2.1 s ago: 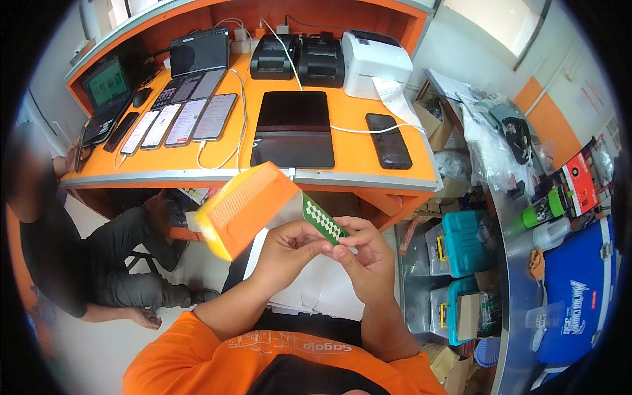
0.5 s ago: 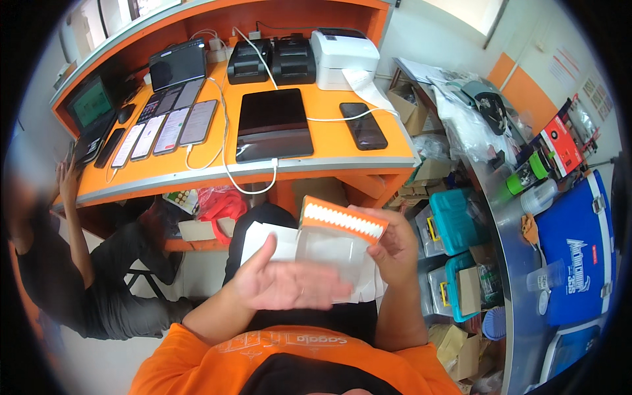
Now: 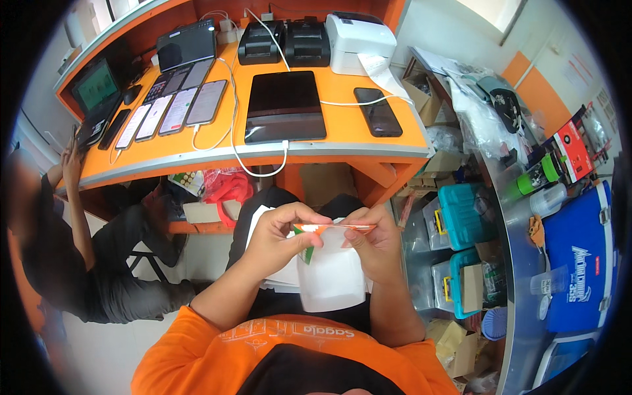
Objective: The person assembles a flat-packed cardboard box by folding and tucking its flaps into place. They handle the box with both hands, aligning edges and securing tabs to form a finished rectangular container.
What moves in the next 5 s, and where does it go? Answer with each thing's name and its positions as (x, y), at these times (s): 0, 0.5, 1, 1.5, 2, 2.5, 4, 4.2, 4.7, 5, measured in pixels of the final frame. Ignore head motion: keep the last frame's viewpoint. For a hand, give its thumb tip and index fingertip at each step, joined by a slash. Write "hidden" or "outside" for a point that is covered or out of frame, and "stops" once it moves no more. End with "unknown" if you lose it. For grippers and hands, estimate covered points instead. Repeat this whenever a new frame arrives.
yellow, orange and green cardboard food box: (331, 262) (314, 272) (330, 238) (333, 240) (334, 230) (282, 93) (273, 82) stops
cardboard food box printed 'joy in every bite': (316, 250) (316, 250) (316, 250) (316, 250) (316, 250) (316, 250) (328, 214) (361, 202) (342, 189) (336, 190)
left hand: (319, 237)/(321, 223) (321, 218)/(310, 227) (315, 218)/(311, 220) (317, 225)/(316, 226) (309, 216)/(304, 218) (249, 86)/(237, 78) (354, 264)/(359, 245) (354, 268)/(357, 252) (344, 252)/(346, 238) (339, 246)/(340, 236)
right hand: (345, 236)/(349, 221) (336, 223)/(348, 236) (361, 203)/(354, 205) (353, 228)/(349, 227) (353, 229)/(347, 220) (382, 234)/(386, 215) (386, 309)/(401, 277) (356, 275)/(384, 241) (358, 239)/(377, 213) (380, 227)/(378, 208)

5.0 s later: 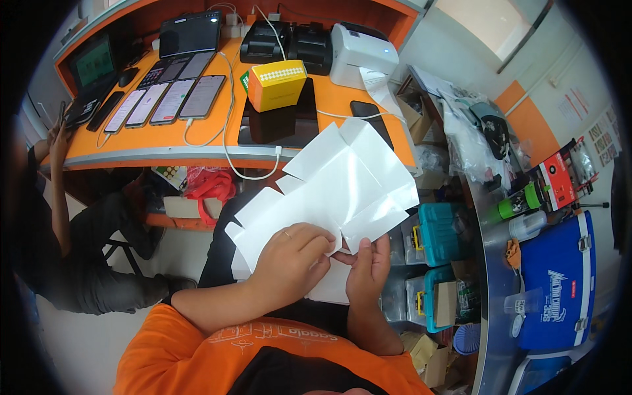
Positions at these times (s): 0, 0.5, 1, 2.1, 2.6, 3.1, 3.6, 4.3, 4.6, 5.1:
cardboard food box printed 'joy in every bite': (326, 202) (312, 233) (312, 225) (310, 228) (317, 225) (308, 225) (304, 237) (301, 240) (295, 249) (324, 250)
left hand: (323, 257)/(327, 248) (326, 250)/(331, 240) (328, 245)/(330, 240) (329, 248)/(332, 239) (333, 255)/(335, 247) (332, 255)/(328, 246) (330, 253)/(327, 235) (330, 256)/(333, 235) stops
right hand: (365, 242)/(364, 222) (342, 250)/(349, 246) (339, 248)/(340, 247) (337, 249)/(342, 244) (340, 249)/(348, 246) (334, 253)/(340, 251) (341, 250)/(345, 243) (337, 259)/(343, 251) (338, 255)/(344, 247) (345, 253)/(357, 234)

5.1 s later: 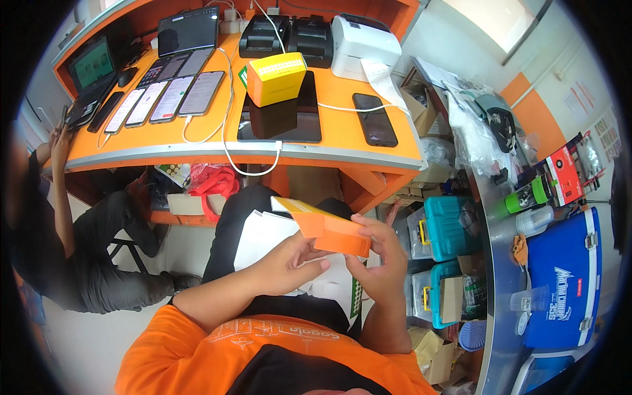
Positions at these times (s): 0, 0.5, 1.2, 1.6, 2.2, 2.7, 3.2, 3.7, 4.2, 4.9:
cardboard food box printed 'joy in every bite': (326, 247) (325, 248) (324, 235) (327, 227) (323, 224) (319, 215) (312, 214) (313, 214) (313, 218) (296, 235)
left hand: (327, 258)/(336, 234) (317, 226)/(320, 216) (331, 245)/(336, 231) (334, 243)/(344, 227) (326, 242)/(334, 226) (328, 240)/(336, 223) (328, 239)/(335, 224) (330, 239)/(336, 220) (332, 242)/(337, 221) (320, 248)/(318, 222)
right hand: (348, 250)/(360, 231) (364, 258)/(351, 248) (346, 242)/(343, 235) (341, 239)/(351, 227) (329, 234)/(340, 225) (330, 239)/(348, 220) (338, 237)/(348, 217) (343, 237)/(349, 216) (344, 240)/(352, 217) (334, 243)/(334, 225)

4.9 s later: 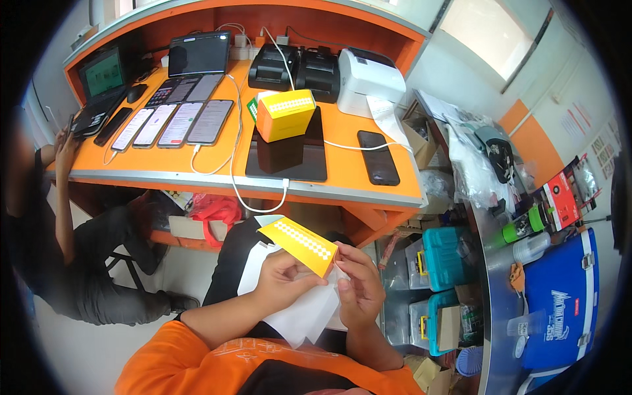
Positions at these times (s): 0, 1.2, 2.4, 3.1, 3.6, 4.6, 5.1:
cardboard food box printed 'joy in every bite': (301, 272) (302, 268) (304, 267) (303, 269) (309, 276) (274, 287) (270, 279)
left hand: (324, 284)/(323, 260) (316, 272)/(317, 267) (318, 275)/(318, 257) (323, 323)/(327, 319) (336, 310)/(342, 276) (246, 253)/(287, 255) (263, 243)/(301, 244)
right hand: (338, 280)/(338, 264) (330, 277)/(330, 267) (323, 282)/(329, 274) (366, 282)/(364, 261) (364, 271)/(366, 264) (324, 287)/(336, 274) (335, 284)/(334, 273)

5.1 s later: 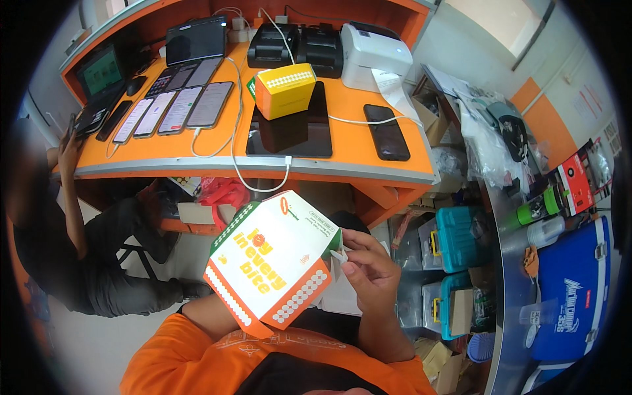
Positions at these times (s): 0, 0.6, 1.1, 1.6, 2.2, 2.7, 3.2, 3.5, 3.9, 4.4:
cardboard food box printed 'joy in every bite': (274, 262) (272, 255) (270, 257) (273, 254) (270, 249) (268, 264) (255, 249) (287, 233) (282, 261) (275, 267)
left hand: (267, 225)/(306, 224) (262, 221)/(300, 218) (262, 219)/(300, 216) (261, 225)/(298, 219) (264, 232)/(298, 223) (270, 237)/(298, 222) (308, 259)/(313, 228) (326, 264)/(327, 230) (321, 267)/(325, 237) (314, 266)/(319, 241)
right hand: (341, 267)/(340, 255) (342, 263)/(337, 254) (336, 264)/(332, 254) (334, 262)/(335, 253) (328, 262)/(329, 254) (325, 261)/(326, 252) (311, 268)/(314, 233) (329, 251)/(335, 237) (333, 251)/(344, 249) (329, 255)/(338, 247)

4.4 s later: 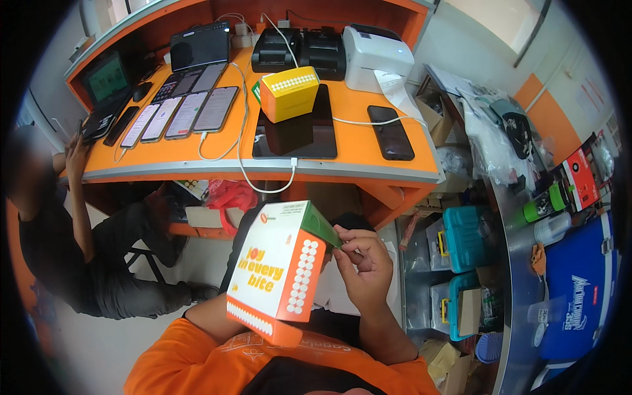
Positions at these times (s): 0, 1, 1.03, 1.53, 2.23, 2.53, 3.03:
cardboard food box printed 'joy in every bite': (281, 267) (286, 234) (286, 234) (286, 227) (280, 230) (295, 232) (280, 232)
left hand: (320, 265)/(325, 241) (327, 250)/(326, 238) (327, 251)/(326, 238) (327, 243)/(326, 234) (327, 249)/(322, 227) (329, 252)/(333, 231) (329, 240)/(334, 224)
right hand: (335, 255)/(344, 247) (341, 249)/(343, 247) (341, 248)/(343, 247) (344, 237)/(346, 243) (333, 245)/(335, 242) (345, 251)/(347, 243) (336, 255)/(333, 245)

